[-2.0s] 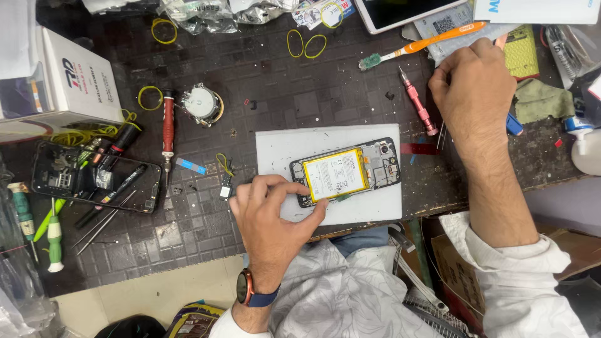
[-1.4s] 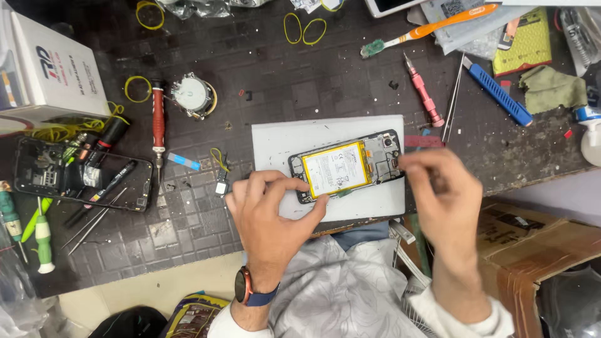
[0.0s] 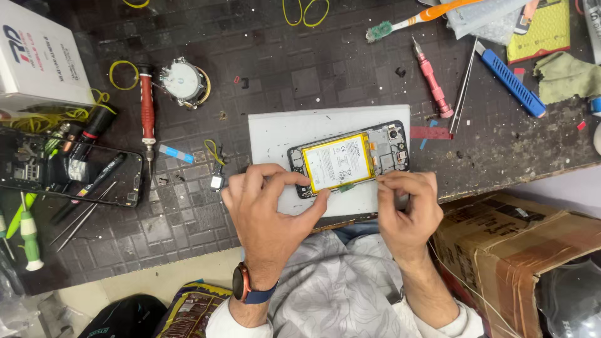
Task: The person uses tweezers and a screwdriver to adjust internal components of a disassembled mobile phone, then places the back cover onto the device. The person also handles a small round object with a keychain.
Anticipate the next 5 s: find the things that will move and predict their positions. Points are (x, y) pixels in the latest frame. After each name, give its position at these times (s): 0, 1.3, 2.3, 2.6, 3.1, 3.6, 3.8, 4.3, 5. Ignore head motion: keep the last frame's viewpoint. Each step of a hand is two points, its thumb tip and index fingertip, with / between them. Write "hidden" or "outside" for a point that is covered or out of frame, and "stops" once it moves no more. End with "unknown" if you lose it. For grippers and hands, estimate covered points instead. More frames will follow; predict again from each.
blue utility knife: (511, 81) (511, 81) (511, 81) (515, 79) outside (572, 169) (485, 173) (417, 213) (401, 202)
right hand: (381, 180)/(390, 181) (385, 179)/(394, 189) (455, 150)/(455, 150) (509, 100)/(531, 87) (600, 97)/outside outside/(595, 158) (510, 165)/(498, 158) (393, 208)/(407, 202) (380, 199)/(392, 193)

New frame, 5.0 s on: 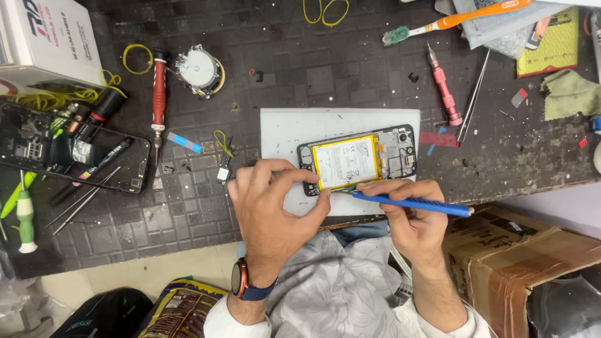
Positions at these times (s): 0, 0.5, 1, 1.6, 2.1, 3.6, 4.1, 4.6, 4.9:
blue utility knife: (409, 203) (408, 191) (402, 194) (402, 199) (389, 204) (469, 197) (467, 189) (464, 196) (465, 198)
right hand: (385, 200)/(398, 195) (385, 192)/(398, 185) (381, 194)/(394, 186) (377, 197)/(390, 190) (358, 201)/(363, 192) (405, 186)/(434, 181) (399, 185)/(431, 177) (396, 185)/(428, 180) (397, 184)/(429, 182)

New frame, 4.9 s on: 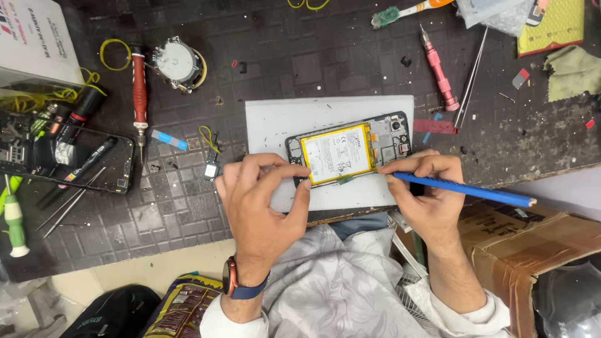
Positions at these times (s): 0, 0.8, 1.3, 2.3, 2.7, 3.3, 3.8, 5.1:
blue utility knife: (458, 188) (457, 195) (509, 179) (387, 160) (465, 138) (516, 108) (517, 87) (501, 84)
left hand: (306, 185)/(304, 174) (306, 185)/(305, 175) (306, 186)/(303, 174) (362, 202)/(377, 176) (366, 201)/(381, 172) (363, 204)/(386, 167) (360, 202)/(381, 166) (213, 185)/(201, 190)
right hand: (390, 175)/(422, 172) (390, 174)/(421, 176) (426, 172)/(447, 168) (386, 170)/(395, 162) (422, 151)/(429, 150) (478, 154)/(488, 137) (481, 136)/(512, 116) (545, 128)/(557, 125)

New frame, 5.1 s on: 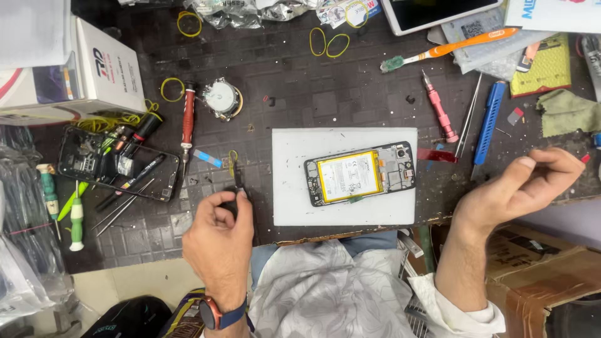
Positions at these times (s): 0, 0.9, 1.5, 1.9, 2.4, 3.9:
small black phone speaker module: (239, 186) (273, 204) (307, 188) (314, 180) stops
left hand: (242, 197)/(232, 201) (256, 211)/(250, 199) (298, 181)/(297, 169) (311, 172)/(306, 162) (310, 164)/(303, 156) (309, 173)/(309, 156)
right hand: (524, 162)/(533, 160) (518, 160)/(528, 156) (517, 155)/(524, 152) (513, 153)/(522, 150) stops

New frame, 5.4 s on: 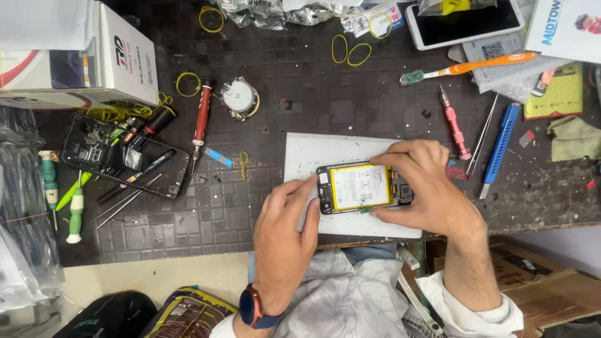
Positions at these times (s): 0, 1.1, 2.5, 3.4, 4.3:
pink precision screwdriver: (454, 126) (454, 126) (454, 126) (450, 119) (387, 170)
left hand: (315, 203)/(312, 177) (329, 192)/(324, 168) (326, 200)/(320, 166) (326, 208)/(322, 168) (327, 209)/(323, 170)
right hand: (376, 214)/(375, 162) (375, 211)/(377, 160) (372, 211)/(375, 159) (454, 137)/(463, 132) (366, 174)/(415, 146)

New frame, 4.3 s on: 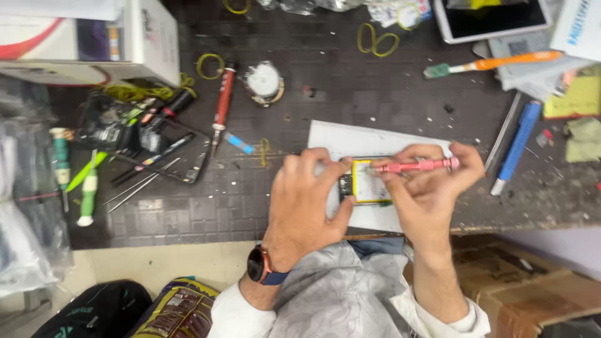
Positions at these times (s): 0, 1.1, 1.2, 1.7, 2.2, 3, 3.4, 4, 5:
pink precision screwdriver: (413, 166) hidden hidden hidden (366, 176) (360, 163) (404, 167) (424, 174) (442, 188)
left hand: (349, 202)/(349, 163) (344, 200)/(346, 162) (345, 199)/(345, 160) (349, 203)/(347, 163) (351, 204)/(347, 163) (352, 201)/(344, 166) (353, 202)/(341, 160) (210, 183)/(199, 184) (315, 197)/(328, 204)
right hand: (390, 170)/(445, 144) (358, 191)/(367, 176) (357, 201)/(346, 187) (374, 194)/(394, 181) (381, 193)/(398, 166) (351, 173)/(363, 149) (380, 173)/(428, 139) (402, 172)/(445, 154) (411, 184)/(496, 179)

